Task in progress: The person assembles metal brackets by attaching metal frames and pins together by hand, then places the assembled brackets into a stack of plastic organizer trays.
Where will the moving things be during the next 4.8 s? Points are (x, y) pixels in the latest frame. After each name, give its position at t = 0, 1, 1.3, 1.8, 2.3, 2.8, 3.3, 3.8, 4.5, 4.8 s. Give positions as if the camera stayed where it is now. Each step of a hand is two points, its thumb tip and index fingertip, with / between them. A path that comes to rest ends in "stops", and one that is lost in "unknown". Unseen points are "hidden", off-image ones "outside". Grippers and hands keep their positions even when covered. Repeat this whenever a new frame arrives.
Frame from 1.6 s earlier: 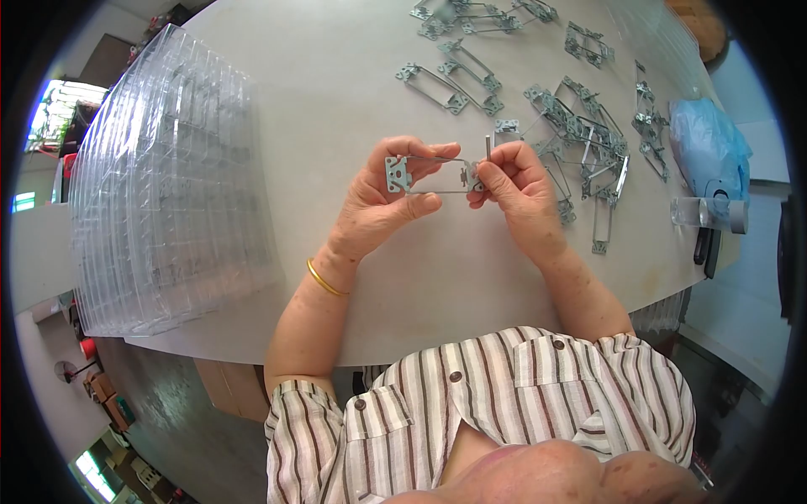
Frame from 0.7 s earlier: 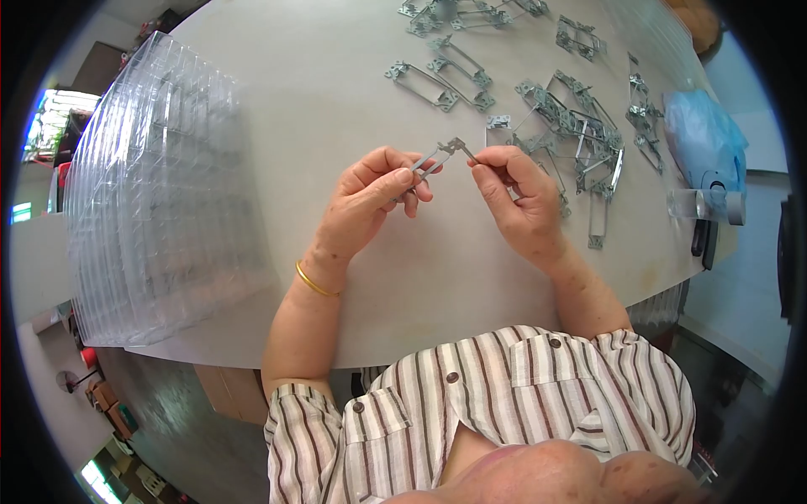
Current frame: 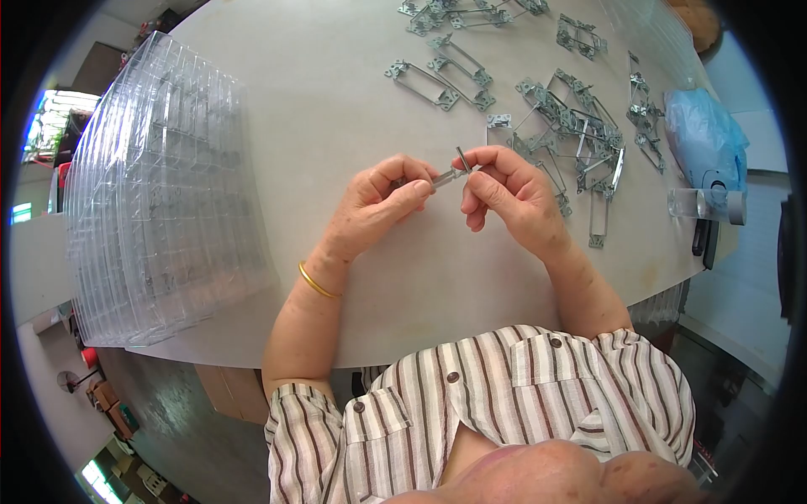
rectangular metal bracket: (436, 183) (418, 172) (422, 172) (434, 184) (437, 193) (428, 183) (440, 192) (432, 188) (432, 183) (386, 148)
thin metal pin tool: (468, 166) (463, 169) (466, 170) (465, 168) (494, 175) (476, 177) (465, 174) (474, 173) (475, 174) (452, 177)
left hand: (427, 185)/(428, 194) (397, 156)/(406, 178) (403, 163)/(419, 178) (423, 176)/(433, 189) (419, 180)/(427, 202) (410, 168)/(419, 191) (426, 182)/(432, 203) (412, 171)/(420, 193) (401, 178)/(408, 181) (379, 151)/(370, 154)
right hand: (476, 176)/(461, 165) (467, 179)/(464, 176) (472, 177)/(466, 167) (475, 169)/(461, 163) (499, 154)/(494, 163) (475, 183)/(490, 177) (467, 183)/(484, 201) (469, 188)/(471, 182) (475, 182)/(478, 181) (462, 184)/(465, 185)

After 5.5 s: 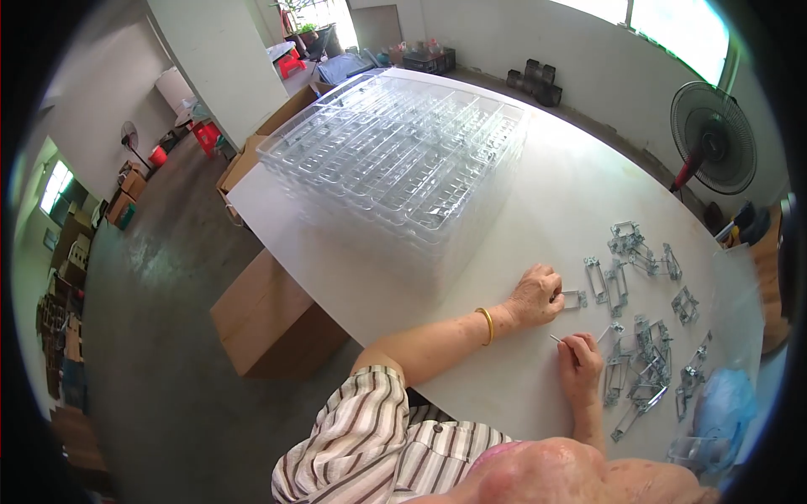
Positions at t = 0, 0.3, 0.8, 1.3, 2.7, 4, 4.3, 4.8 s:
rectangular metal bracket: (569, 300) (566, 296) (555, 323) (296, 78) (365, 88) hidden hidden hidden
thin metal pin tool: (560, 341) (559, 341) (564, 341) (564, 342) (561, 341) (555, 347) (550, 355) (550, 361)
left hand: (559, 297)/(554, 295) (558, 289)/(555, 288) (534, 303)/(527, 302) (273, 89)/(275, 94) (353, 92)/(350, 97) outside outside outside
right hand: (564, 346)/(567, 342) (564, 345)/(565, 342) (566, 345)/(567, 343) (568, 344)/(569, 343) (565, 344)/(567, 342) (558, 354)/(562, 353) (554, 363)/(559, 361) (554, 370)/(559, 368)

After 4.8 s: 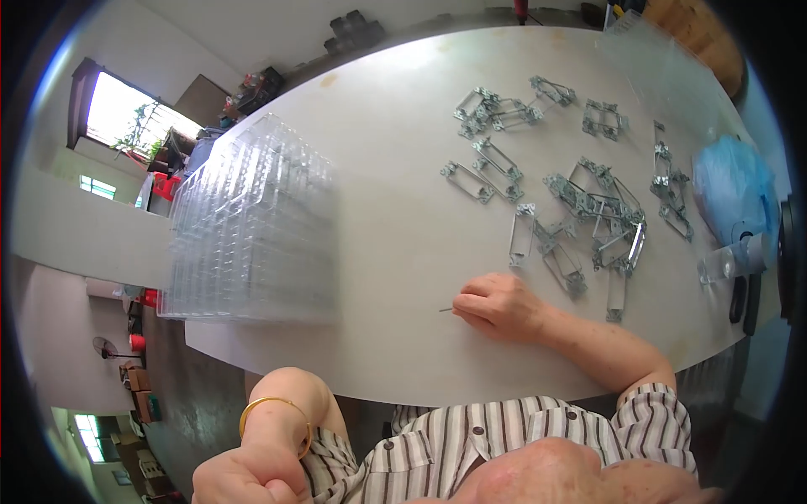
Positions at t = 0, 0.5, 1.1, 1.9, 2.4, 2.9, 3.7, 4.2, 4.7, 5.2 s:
thin metal pin tool: (450, 309) (446, 316) (443, 318) (443, 316) (464, 271) (479, 234) (488, 238) (484, 240) (484, 246) (497, 261)
rectangular metal bracket: (468, 181) (468, 181) (470, 182) (466, 199) (455, 229) (457, 256) (461, 248) (459, 249) (464, 260) (470, 279)
left hand: outside (396, 297)/(351, 275) (444, 174)/(460, 156) (454, 212)/(454, 197) (428, 227)/(439, 229) (444, 248)/(451, 259) (445, 244)/(451, 265) (448, 252)/(451, 269) (458, 265)/(449, 276) (466, 284)/(454, 292)
right hand: (463, 314)/(466, 309) (467, 317)/(465, 315) (466, 323)/(461, 317) (463, 320)/(461, 316) (478, 273)/(470, 268) (483, 247)/(478, 240) (492, 247)/(490, 242) (490, 246)/(488, 231) (489, 243)/(483, 245) (493, 242)/(496, 252)

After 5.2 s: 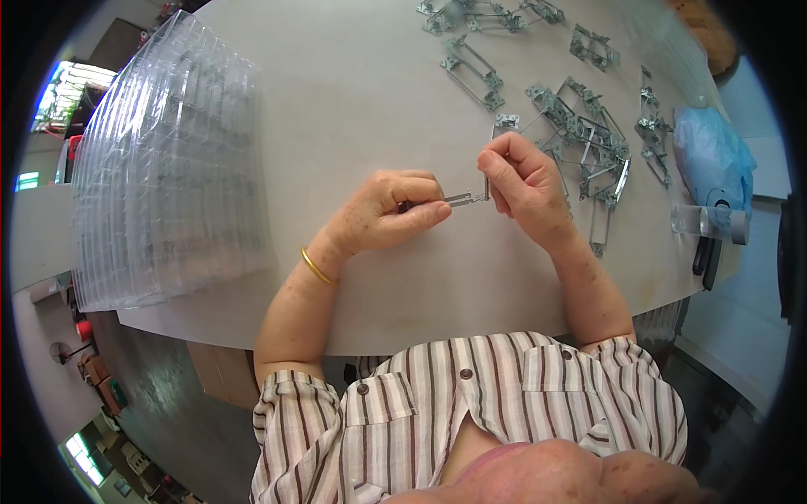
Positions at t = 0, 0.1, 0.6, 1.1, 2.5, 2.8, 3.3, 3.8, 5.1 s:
thin metal pin tool: (487, 181) (489, 179) (491, 148) (480, 159) (481, 172) (476, 179) (473, 166) (465, 164) (471, 152)
rectangular metal bracket: (444, 202) (444, 199) (428, 171) (422, 164) (431, 194) (425, 211) (433, 169) (433, 174) (412, 166)
left hand: (445, 209)/(426, 219) (445, 207)/(426, 219) (412, 159)/(414, 193) (402, 150)/(403, 188) (405, 184)/(399, 219) (396, 195)/(387, 229) (415, 165)/(420, 194) (426, 176)/(426, 197) (401, 169)/(419, 133)
right hand: (483, 157)/(483, 169) (487, 152)/(487, 164) (510, 146)/(512, 143) (482, 172)/(494, 165) (475, 178)/(477, 167) (477, 173)/(479, 162) (471, 175)/(477, 170) (467, 169)/(469, 182) (473, 161)/(464, 167)

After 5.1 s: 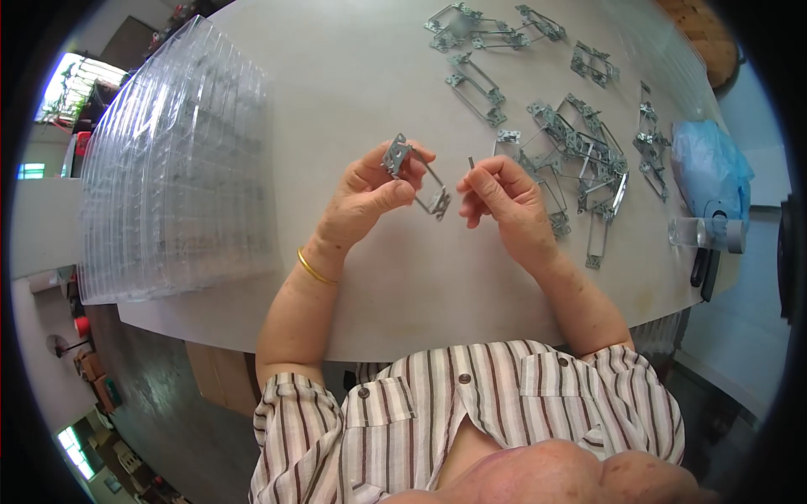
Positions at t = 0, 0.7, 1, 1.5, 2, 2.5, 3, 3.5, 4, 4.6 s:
thin metal pin tool: (473, 166) (464, 184) (461, 184) (457, 187) (488, 187) (462, 184) (461, 187) (488, 199) (458, 189) (490, 160)
rectangular metal bracket: (417, 178) (432, 175) (431, 175) (441, 193) (439, 188) (431, 177) (439, 189) (450, 217) (436, 180) (431, 185)
left hand: (407, 180)/(425, 147) (427, 170)/(442, 188) (429, 176)/(436, 190) (444, 206)/(446, 201) (436, 191)/(444, 202) (422, 173)/(440, 189) (437, 195)/(443, 202) (445, 219)/(452, 226) (430, 179)/(442, 191) (440, 192)/(439, 175)
right hand: (475, 175)/(466, 180) (468, 193)/(463, 191) (467, 196)/(464, 187) (464, 196)/(458, 195) (488, 173)/(483, 176) (466, 194)/(460, 191) (469, 189)/(459, 183) (487, 174)/(481, 188) (463, 197)/(459, 199) (488, 170)/(483, 169)

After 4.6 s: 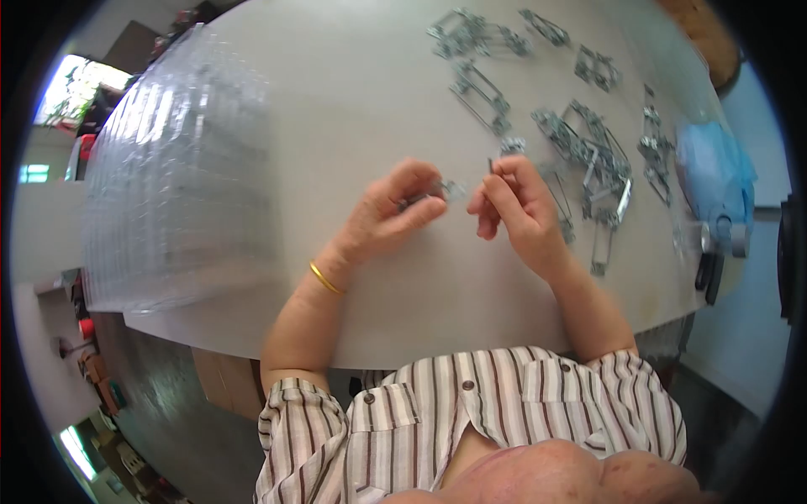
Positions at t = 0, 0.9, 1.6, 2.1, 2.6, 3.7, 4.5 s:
thin metal pin tool: (492, 169) (445, 209) (450, 197) (425, 258) (411, 259) (394, 281) (390, 268)
rectangular metal bracket: (434, 194) (427, 181) (412, 159) (405, 148) (414, 133) (410, 136) (85, 274)
left hand: (442, 202)/(441, 184) (420, 205)/(422, 200) (406, 192)/(405, 194) (404, 177)/(408, 166) (414, 156)/(406, 148) (400, 146)/(391, 151) (98, 300)/(98, 309)
right hand: (490, 179)/(485, 178) (451, 212)/(453, 209) (449, 207)/(451, 208) (419, 259)/(417, 257) (406, 261)/(402, 258) (398, 288)/(402, 278) (391, 271)/(390, 270)

